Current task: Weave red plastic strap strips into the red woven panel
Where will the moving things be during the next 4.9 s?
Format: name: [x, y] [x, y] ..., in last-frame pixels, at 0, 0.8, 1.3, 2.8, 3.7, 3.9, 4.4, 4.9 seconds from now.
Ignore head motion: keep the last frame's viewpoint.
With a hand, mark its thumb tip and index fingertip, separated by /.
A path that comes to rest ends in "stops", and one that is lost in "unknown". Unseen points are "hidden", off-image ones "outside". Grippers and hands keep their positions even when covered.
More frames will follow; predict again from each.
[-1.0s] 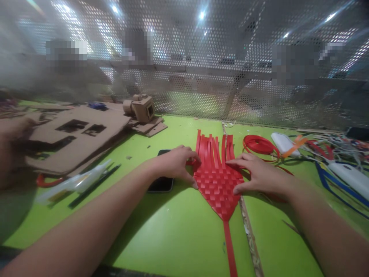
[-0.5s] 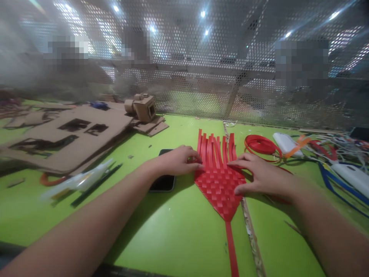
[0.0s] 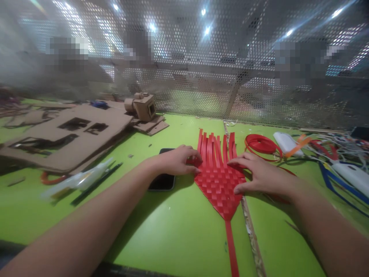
left hand: [202, 172]/[201, 165] [205, 173]/[201, 166] [207, 174]/[202, 168] [209, 165]/[205, 165] [200, 162]/[191, 165] [204, 160]/[199, 159] [206, 159]/[208, 162] [203, 165]/[207, 166]
right hand: [235, 191]/[228, 164] [234, 191]/[229, 165] [234, 191]/[228, 166] [219, 178]/[222, 169] stops

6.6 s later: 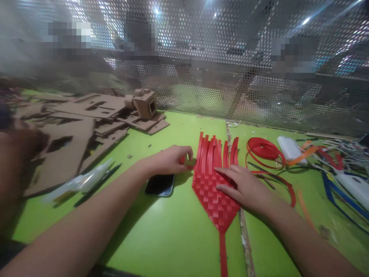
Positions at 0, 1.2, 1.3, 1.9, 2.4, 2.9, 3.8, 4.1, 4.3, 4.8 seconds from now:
black smartphone: [161, 176] [161, 176] [160, 172] [148, 171] [151, 154] [158, 159] [171, 170] stops
left hand: [187, 169]/[190, 163] [181, 149]/[176, 149] [178, 151]/[166, 147] [168, 157]/[155, 151] [169, 140]/[154, 135] unknown

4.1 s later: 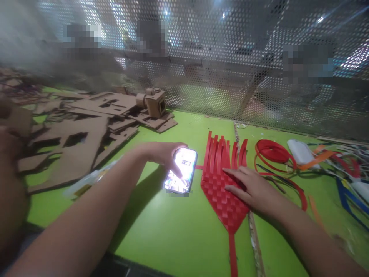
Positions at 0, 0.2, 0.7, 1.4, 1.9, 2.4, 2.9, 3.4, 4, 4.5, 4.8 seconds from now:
black smartphone: [181, 169] [181, 170] [182, 171] [181, 172] [182, 176] [190, 182] [194, 166] [187, 166] [185, 169] stops
left hand: [181, 175]/[187, 146] [183, 174]/[188, 146] [179, 177]/[184, 149] [178, 169]/[183, 150] [191, 144]/[185, 157] [199, 150]/[186, 160] [195, 139]/[193, 147] [188, 141]/[183, 151] [191, 175]/[184, 146] [188, 168]/[188, 150] [189, 176]/[189, 147]

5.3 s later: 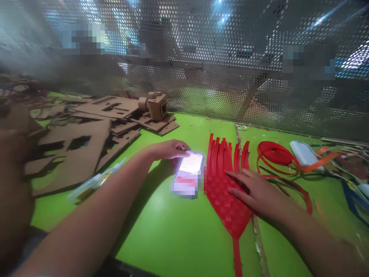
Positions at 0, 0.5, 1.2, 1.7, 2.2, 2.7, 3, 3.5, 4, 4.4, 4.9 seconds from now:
left hand: [192, 156]/[190, 154] [192, 159]/[189, 153] [194, 160]/[190, 153] [197, 166]/[191, 151] [181, 187]/[188, 154] [184, 194]/[189, 149] [182, 194]/[190, 149] [188, 182]/[190, 150] [189, 188]/[191, 145] [194, 160]/[189, 150] [194, 155]/[190, 151]

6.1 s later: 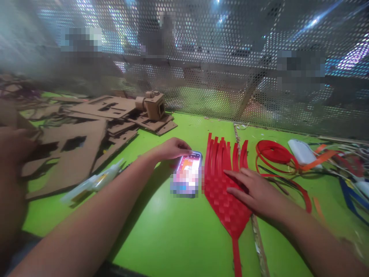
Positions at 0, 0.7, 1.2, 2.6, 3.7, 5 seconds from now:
black smartphone: [187, 173] [188, 173] [188, 173] [179, 168] stops
left hand: [194, 153]/[190, 153] [195, 154]/[190, 154] [194, 156]/[190, 153] [234, 191]/[219, 179] [254, 231]/[230, 184] [208, 187]/[212, 167]

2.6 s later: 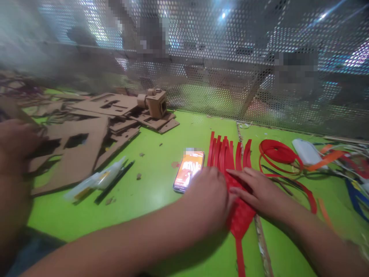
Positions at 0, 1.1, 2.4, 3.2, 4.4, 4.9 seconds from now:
left hand: [237, 191]/[221, 178] [257, 232]/[233, 183] [211, 186]/[215, 166] [200, 170]/[212, 157] [224, 178]/[224, 174] [217, 189]/[220, 167]

